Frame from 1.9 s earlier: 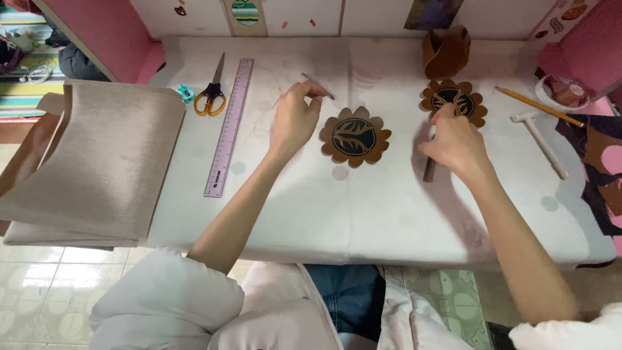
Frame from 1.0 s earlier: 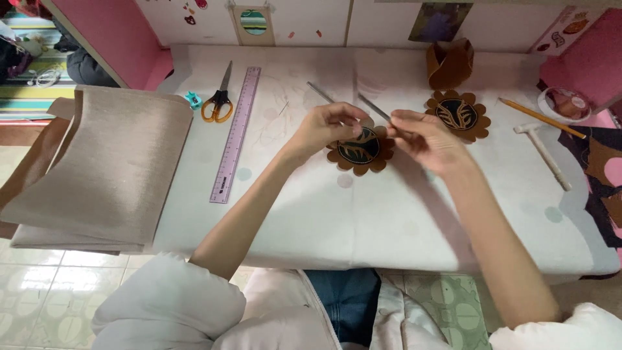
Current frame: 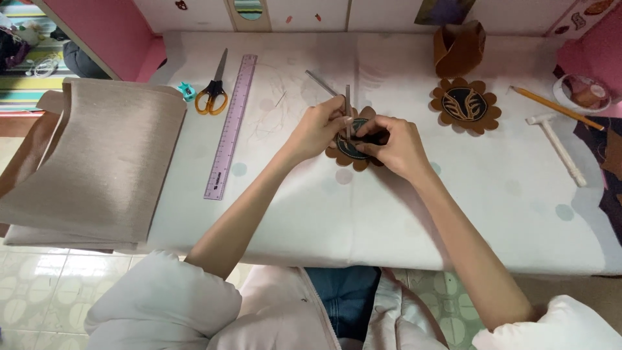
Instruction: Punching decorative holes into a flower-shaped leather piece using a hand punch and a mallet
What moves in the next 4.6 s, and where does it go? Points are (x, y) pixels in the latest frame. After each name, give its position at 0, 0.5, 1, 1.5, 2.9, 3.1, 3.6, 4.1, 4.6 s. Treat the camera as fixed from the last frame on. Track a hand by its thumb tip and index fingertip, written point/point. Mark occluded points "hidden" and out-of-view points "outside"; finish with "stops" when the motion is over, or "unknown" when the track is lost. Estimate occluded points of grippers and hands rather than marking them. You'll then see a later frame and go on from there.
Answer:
flat metal hand punch: (348, 113) (348, 113) (351, 112) (356, 114) (357, 117) (358, 117) stops
white mallet: (558, 147) (558, 147) (558, 147) (558, 147) (551, 146) (517, 131) (478, 65) (469, 67) (401, 115)
right hand: (359, 149)/(357, 134) (358, 149)/(358, 136) (359, 149)/(358, 138) (360, 151)/(359, 139) (568, 152)/(548, 167) (533, 152)/(527, 171) (483, 105)/(476, 121) (466, 111)/(455, 119) (443, 132)/(449, 137)

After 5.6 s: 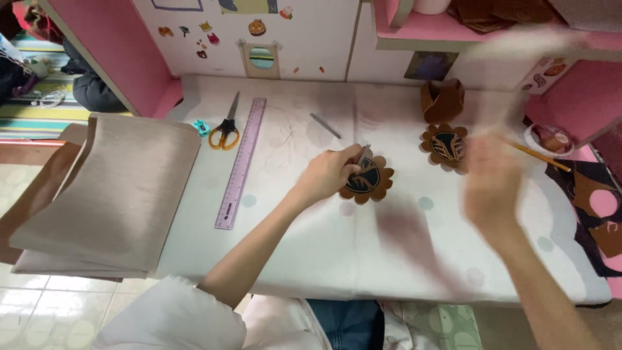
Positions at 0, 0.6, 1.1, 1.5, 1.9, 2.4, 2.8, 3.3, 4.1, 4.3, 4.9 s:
white mallet: (503, 97) (444, 132) (504, 87) (455, 118) (518, 96) (401, 174) (393, 177) (515, 95) (453, 116) (377, 170) (470, 114)
left hand: (354, 166)/(355, 164) (356, 167)/(354, 167) (351, 167)/(351, 166) (352, 167)/(357, 166) (351, 168)/(352, 168) (350, 169)/(351, 170) (347, 170)/(352, 170) (355, 171)/(354, 172) (356, 170)/(353, 172) (361, 177)/(351, 172) (356, 170)/(355, 170)
right hand: (484, 159)/(478, 137) (459, 178)/(450, 179) (496, 125)/(489, 157) (450, 156)/(449, 182) (490, 136)/(473, 158) (424, 185)/(432, 209) (418, 186)/(431, 196) (520, 132)/(499, 152) (481, 141)/(465, 159) (409, 197)/(402, 203) (471, 146)/(454, 171)

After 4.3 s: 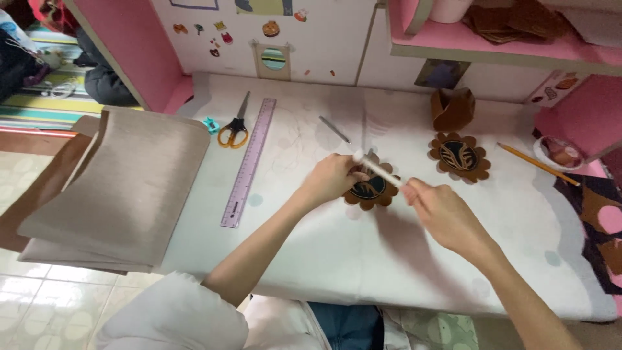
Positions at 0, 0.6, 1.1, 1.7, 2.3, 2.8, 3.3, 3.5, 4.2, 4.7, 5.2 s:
flat metal hand punch: (366, 163) (365, 162) (368, 168) (369, 151) (368, 163) (363, 163) (363, 164) (364, 165) (369, 163) (366, 162) (358, 167)
white mallet: (385, 175) (482, 123) (406, 163) (436, 124) (398, 130) (403, 166) (524, 109) (418, 155) (427, 135) (528, 101) (399, 165)
flower-shaped leather piece with black center: (368, 183) (368, 183) (368, 183) (371, 166) (369, 172) (365, 177) stops
left hand: (367, 181)/(358, 176) (363, 174)/(362, 173) (363, 176)/(366, 172) (366, 166)/(360, 165) (363, 181)/(358, 174) (363, 167)/(357, 164) (360, 169)/(349, 175) (360, 173)/(352, 176) (354, 177)/(351, 176) (349, 179)/(345, 180) (359, 171)/(349, 173)
right hand: (416, 203)/(409, 209) (483, 155)/(464, 179) (429, 184)/(440, 206) (443, 148)/(439, 177) (391, 150)/(396, 169) (433, 183)/(433, 191) (510, 140)/(489, 159) (449, 184)/(453, 199) (459, 174)/(439, 179) (517, 135)/(489, 154) (429, 181)/(417, 179)

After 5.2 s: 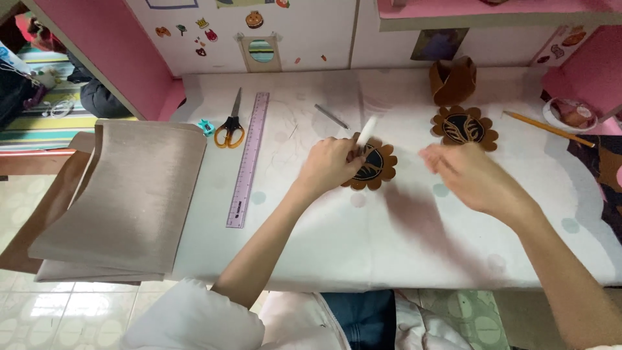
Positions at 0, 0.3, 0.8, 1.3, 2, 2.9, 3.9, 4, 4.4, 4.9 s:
flat metal hand punch: (359, 151) (358, 150) (356, 149) (357, 150) (356, 147) (345, 143) (349, 145) (349, 145) (355, 150) (360, 154)
white mallet: (400, 144) (408, 125) (445, 96) (393, 144) (385, 112) (368, 128) (367, 128) (367, 128) (382, 116) (431, 114)
left hand: (361, 155)/(350, 158) (351, 160)/(345, 166) (353, 160)/(344, 166) (357, 165)/(344, 170) (358, 163)/(348, 162) (354, 159)/(350, 156) (359, 162)/(352, 159) (360, 162)/(352, 160) (360, 164)/(352, 162) (357, 163)/(349, 167)
right hand: (434, 157)/(421, 157) (430, 150)/(435, 165) (475, 127)/(466, 152) (421, 169)/(426, 186) (386, 153)/(394, 147) (363, 168)/(382, 159) (363, 168)/(381, 159) (362, 167)/(381, 159) (394, 133)/(392, 156) (453, 145)/(445, 159)

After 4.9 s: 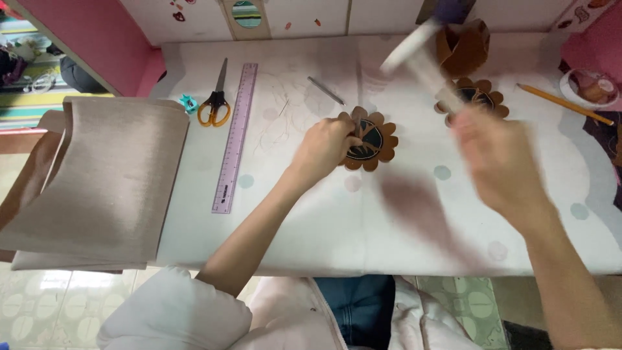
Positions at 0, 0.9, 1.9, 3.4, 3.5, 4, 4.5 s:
white mallet: (437, 85) (402, 135) (400, 113) (501, 58) (499, 63) (415, 114) (555, 70)
right hand: (460, 121)/(450, 136) (429, 136)/(438, 157) (422, 142)/(430, 157) (507, 104)/(508, 154) (480, 150)/(467, 125) (443, 148)/(455, 168) (495, 145)/(485, 169)

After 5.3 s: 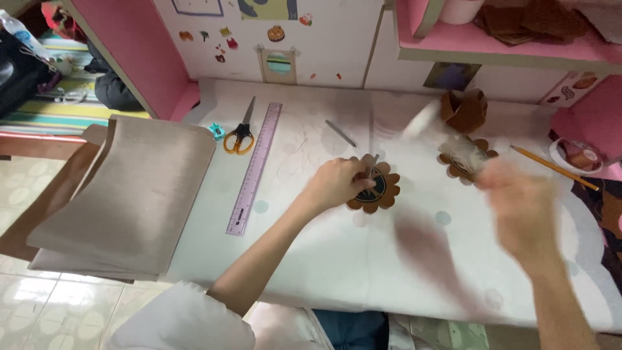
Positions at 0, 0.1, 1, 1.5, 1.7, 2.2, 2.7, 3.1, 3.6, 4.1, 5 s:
white mallet: (457, 148) (539, 116) (406, 198) (433, 150) (445, 137) (433, 141) (405, 160) (441, 154) (399, 208) (479, 132) (416, 180)
right hand: (498, 186)/(479, 185) (550, 156)/(516, 175) (434, 209)/(437, 219) (466, 185)/(454, 179) (455, 185)/(459, 190) (468, 178)/(451, 178) (450, 204)/(432, 206) (424, 186)/(419, 198) (435, 219)/(431, 229) (492, 156)/(469, 189) (447, 196)/(437, 202)

